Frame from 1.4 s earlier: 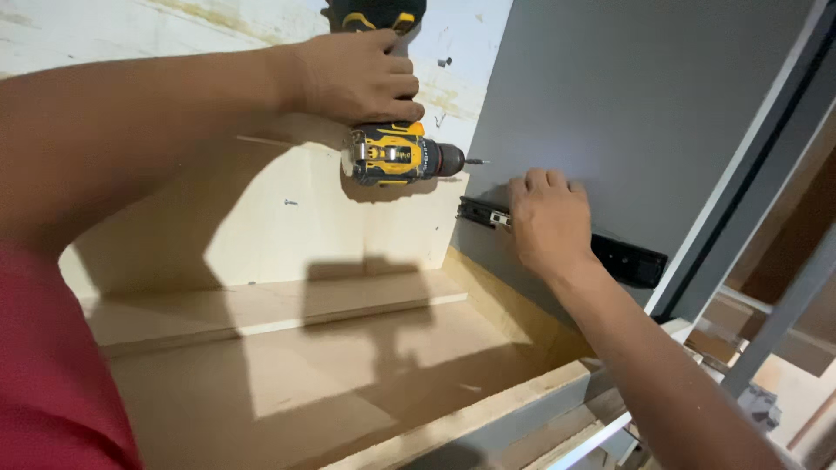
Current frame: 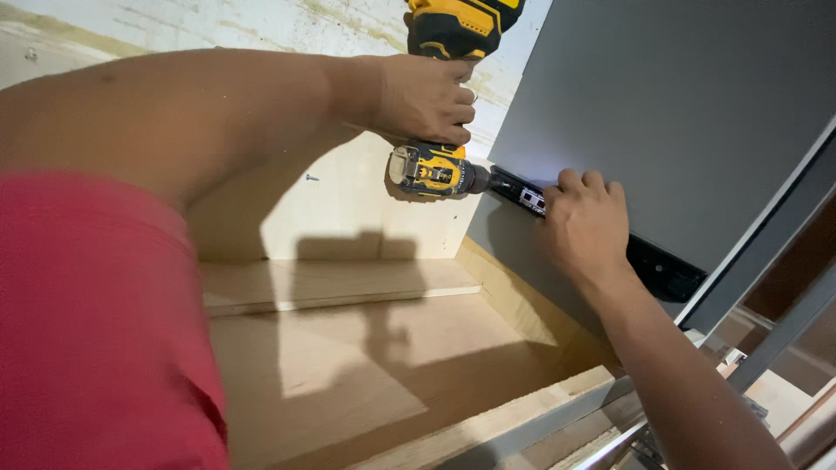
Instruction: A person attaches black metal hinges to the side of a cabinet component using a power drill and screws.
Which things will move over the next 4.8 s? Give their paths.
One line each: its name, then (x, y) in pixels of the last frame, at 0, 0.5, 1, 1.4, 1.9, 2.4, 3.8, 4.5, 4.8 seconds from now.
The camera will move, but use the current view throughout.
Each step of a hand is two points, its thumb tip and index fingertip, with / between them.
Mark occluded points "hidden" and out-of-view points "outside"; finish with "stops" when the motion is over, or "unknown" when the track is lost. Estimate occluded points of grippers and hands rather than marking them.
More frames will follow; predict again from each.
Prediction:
yellow and black cordless drill: (444, 102) (447, 104) (448, 105) (449, 106) (450, 105) (449, 104) (467, 84) (463, 76) (458, 81)
left hand: (445, 138)/(452, 135) (442, 140)/(455, 139) (443, 136)/(457, 138) (450, 138)/(459, 139) (442, 138)/(461, 138) (448, 137)/(463, 139) (462, 140)/(470, 139) (449, 137)/(453, 139) (454, 143)/(455, 145)
right hand: (555, 220)/(561, 215) (556, 219)/(558, 214) (547, 217)/(557, 209) (548, 218)/(556, 209) (553, 221)/(560, 217) (553, 220)/(560, 216) (377, 239)/(394, 240) (300, 215)/(314, 219) (337, 285)/(348, 288)

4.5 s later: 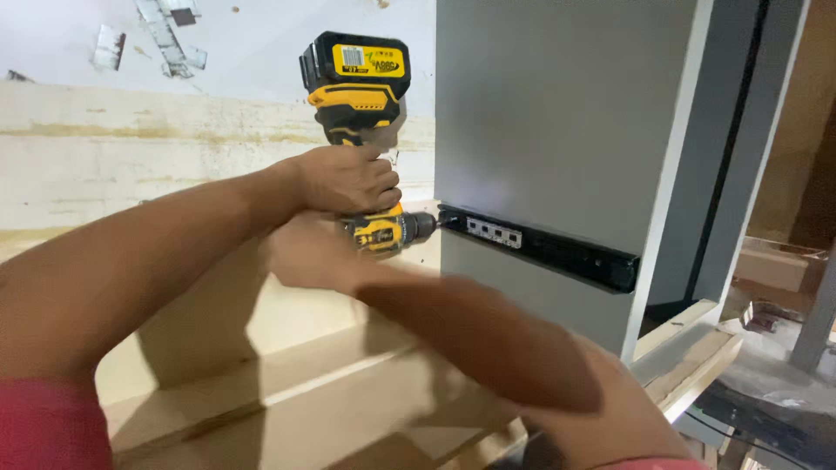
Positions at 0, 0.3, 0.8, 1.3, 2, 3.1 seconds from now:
right hand: (243, 323)/(262, 321) (293, 379)/(310, 376) (659, 167)/(652, 158) (647, 169)/(665, 206) (645, 166)/(663, 205) (639, 163)/(668, 208)

